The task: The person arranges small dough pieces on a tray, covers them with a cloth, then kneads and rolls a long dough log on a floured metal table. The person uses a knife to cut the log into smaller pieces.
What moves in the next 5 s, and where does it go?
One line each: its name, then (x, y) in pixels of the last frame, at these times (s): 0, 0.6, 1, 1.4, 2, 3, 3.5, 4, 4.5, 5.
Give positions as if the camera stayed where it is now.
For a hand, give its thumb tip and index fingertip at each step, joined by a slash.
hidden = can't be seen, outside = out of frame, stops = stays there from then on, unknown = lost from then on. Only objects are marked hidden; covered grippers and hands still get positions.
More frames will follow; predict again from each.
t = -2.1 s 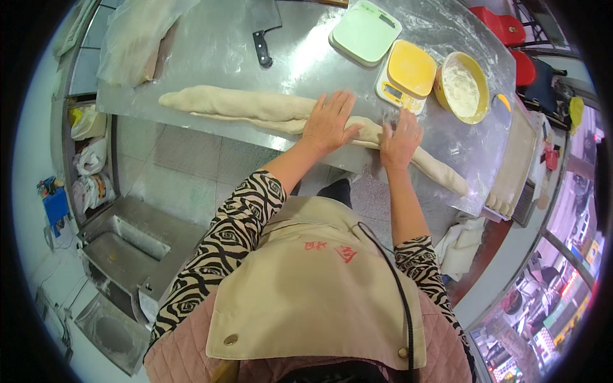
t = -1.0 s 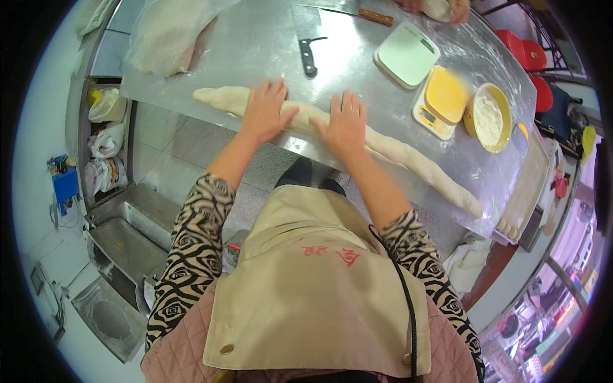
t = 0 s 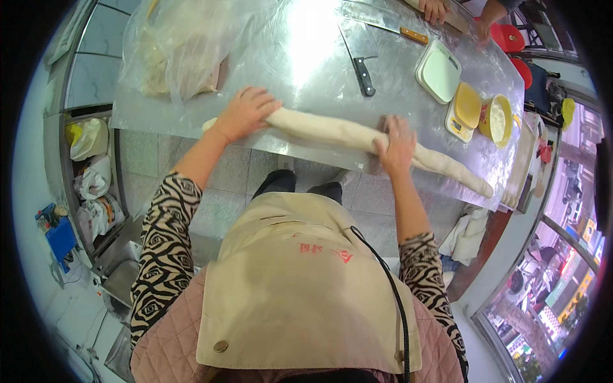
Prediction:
long dough log: (356, 136) (335, 121) (333, 138) (338, 131) (322, 126) (311, 122) (323, 124) (321, 124) (327, 117) (316, 122)
left hand: (266, 122)/(280, 101) (261, 102)/(257, 80) (242, 132)/(244, 108) (313, 116)/(308, 92) (279, 117)/(272, 89) (210, 117)/(207, 116) (246, 100)/(240, 96) (242, 99)/(238, 98) (244, 78)/(247, 76) (239, 104)/(236, 97)
right hand: (377, 140)/(392, 119) (330, 122)/(347, 93) (331, 149)/(343, 118) (312, 127)/(324, 100) (296, 115)/(309, 89) (282, 112)/(293, 93) (280, 107)/(292, 92) (274, 97)/(280, 91) (273, 75)/(280, 77) (252, 109)/(261, 95)

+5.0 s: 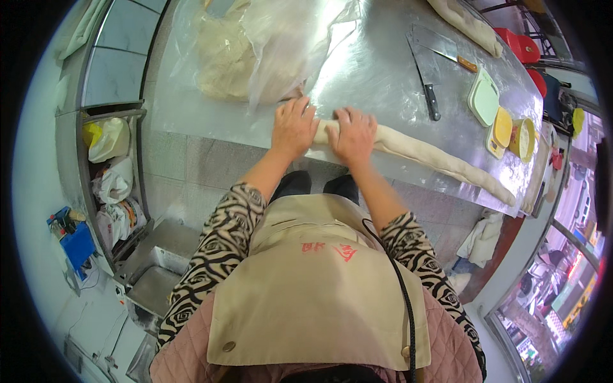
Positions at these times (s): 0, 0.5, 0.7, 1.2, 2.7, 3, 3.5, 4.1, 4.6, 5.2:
long dough log: (395, 142) (396, 144) (388, 162) (391, 158) (425, 159) (427, 155) (415, 142) (437, 158) (467, 172) (464, 171)
left hand: (318, 117)/(315, 109) (353, 106)/(346, 80) (335, 164)/(330, 132) (306, 148)/(303, 119) (366, 148)/(365, 121) (402, 130)/(401, 106) (396, 122)/(393, 95) (355, 100)/(349, 78) (452, 186)/(470, 162) (442, 175)/(450, 160)
right hand: (330, 123)/(339, 110) (374, 103)/(389, 86) (356, 161)/(372, 133) (356, 154)/(372, 130) (432, 165)/(447, 143) (415, 137)/(434, 118) (421, 133)/(440, 113) (435, 147)/(450, 129) (484, 199)/(499, 185) (485, 191)/(491, 175)

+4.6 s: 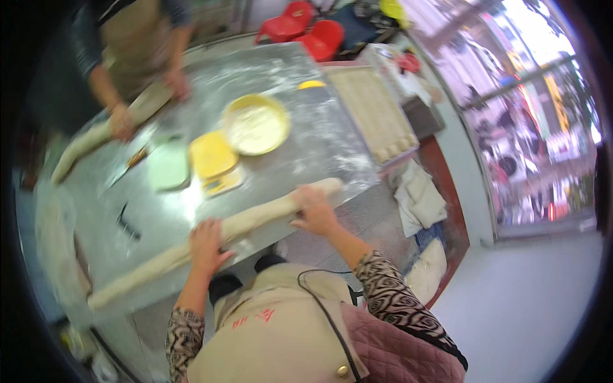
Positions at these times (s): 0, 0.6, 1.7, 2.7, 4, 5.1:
long dough log: (225, 231) (229, 229) (224, 231) (222, 232) (246, 219) (234, 216)
left hand: (229, 254)/(217, 221) (217, 251)/(205, 236) (231, 236)/(209, 208) (258, 223)/(246, 204) (332, 190)/(317, 165) (213, 209)/(194, 199)
right hand: (293, 222)/(295, 192) (297, 208)/(285, 189) (295, 206)/(286, 178) (327, 177)/(321, 157) (333, 172)/(334, 151) (290, 169)/(295, 144)

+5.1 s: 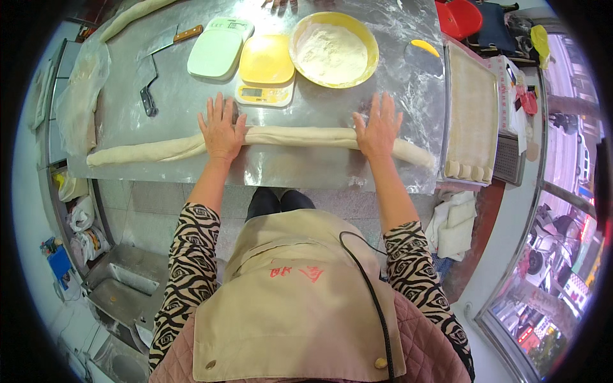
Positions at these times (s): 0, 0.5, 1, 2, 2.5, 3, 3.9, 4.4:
long dough log: (261, 136) (280, 142) (280, 152) (243, 145) (216, 146) (181, 144) (148, 149) (134, 141)
left hand: (243, 117)/(229, 98) (276, 127)/(276, 102) (351, 194)/(359, 163) (260, 166)/(257, 143) (173, 128)/(162, 110) (179, 127)/(166, 101) (121, 158)/(116, 139) (113, 151)/(107, 130)
right hand: (351, 120)/(371, 97) (346, 120)/(365, 99) (375, 186)/(398, 163) (373, 160)/(386, 136) (210, 127)/(215, 98) (232, 121)/(240, 92) (132, 148)/(134, 123) (144, 120)/(146, 96)

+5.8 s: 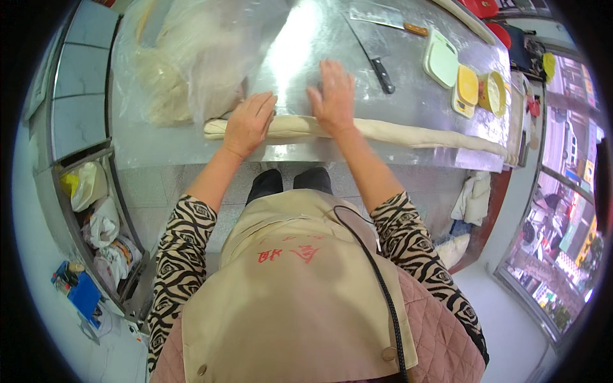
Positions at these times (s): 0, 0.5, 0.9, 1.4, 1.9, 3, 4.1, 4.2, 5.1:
long dough log: (350, 128) (369, 139) (383, 152) (387, 126) (398, 130) (423, 138) (402, 127) (402, 127) (335, 115)
left hand: (278, 119)/(275, 95) (303, 147)/(302, 116) (339, 162)/(341, 132) (380, 138)/(379, 112) (374, 106)/(371, 82) (425, 158)/(424, 136) (471, 140)/(471, 138) (464, 132)/(464, 130) (277, 181)/(293, 175)
right hand: (308, 90)/(324, 63) (368, 138)/(388, 109) (372, 168)/(387, 137) (437, 111)/(452, 100) (443, 112)/(460, 101) (468, 169)/(477, 151) (477, 89)/(472, 84) (482, 88)/(478, 84) (288, 140)/(265, 139)

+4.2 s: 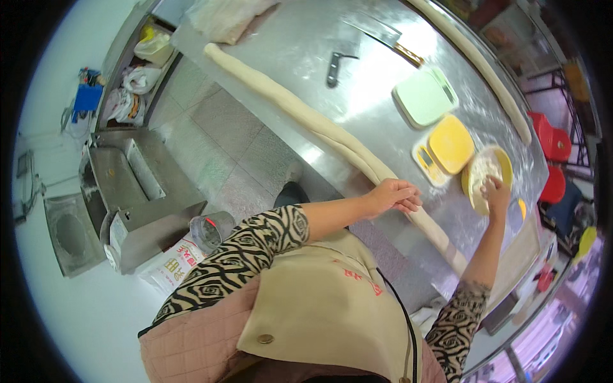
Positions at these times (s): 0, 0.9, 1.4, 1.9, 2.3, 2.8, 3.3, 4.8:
long dough log: (345, 144) (292, 94) (312, 115) (321, 119) (311, 132) (302, 130) (318, 132) (377, 171)
left hand: (412, 190)/(418, 194) (219, 105)/(228, 108) (267, 68)/(272, 61) (296, 77)/(295, 52) (269, 125)/(281, 100) (224, 85)/(230, 65) (275, 92)/(282, 74) (358, 130)/(374, 144)
right hand: (487, 184)/(485, 177) (244, 83)/(232, 72) (306, 127)/(315, 102) (327, 116)/(353, 100) (294, 152)/(318, 126) (245, 136)/(262, 109) (305, 138)/(334, 118) (415, 200)/(420, 183)

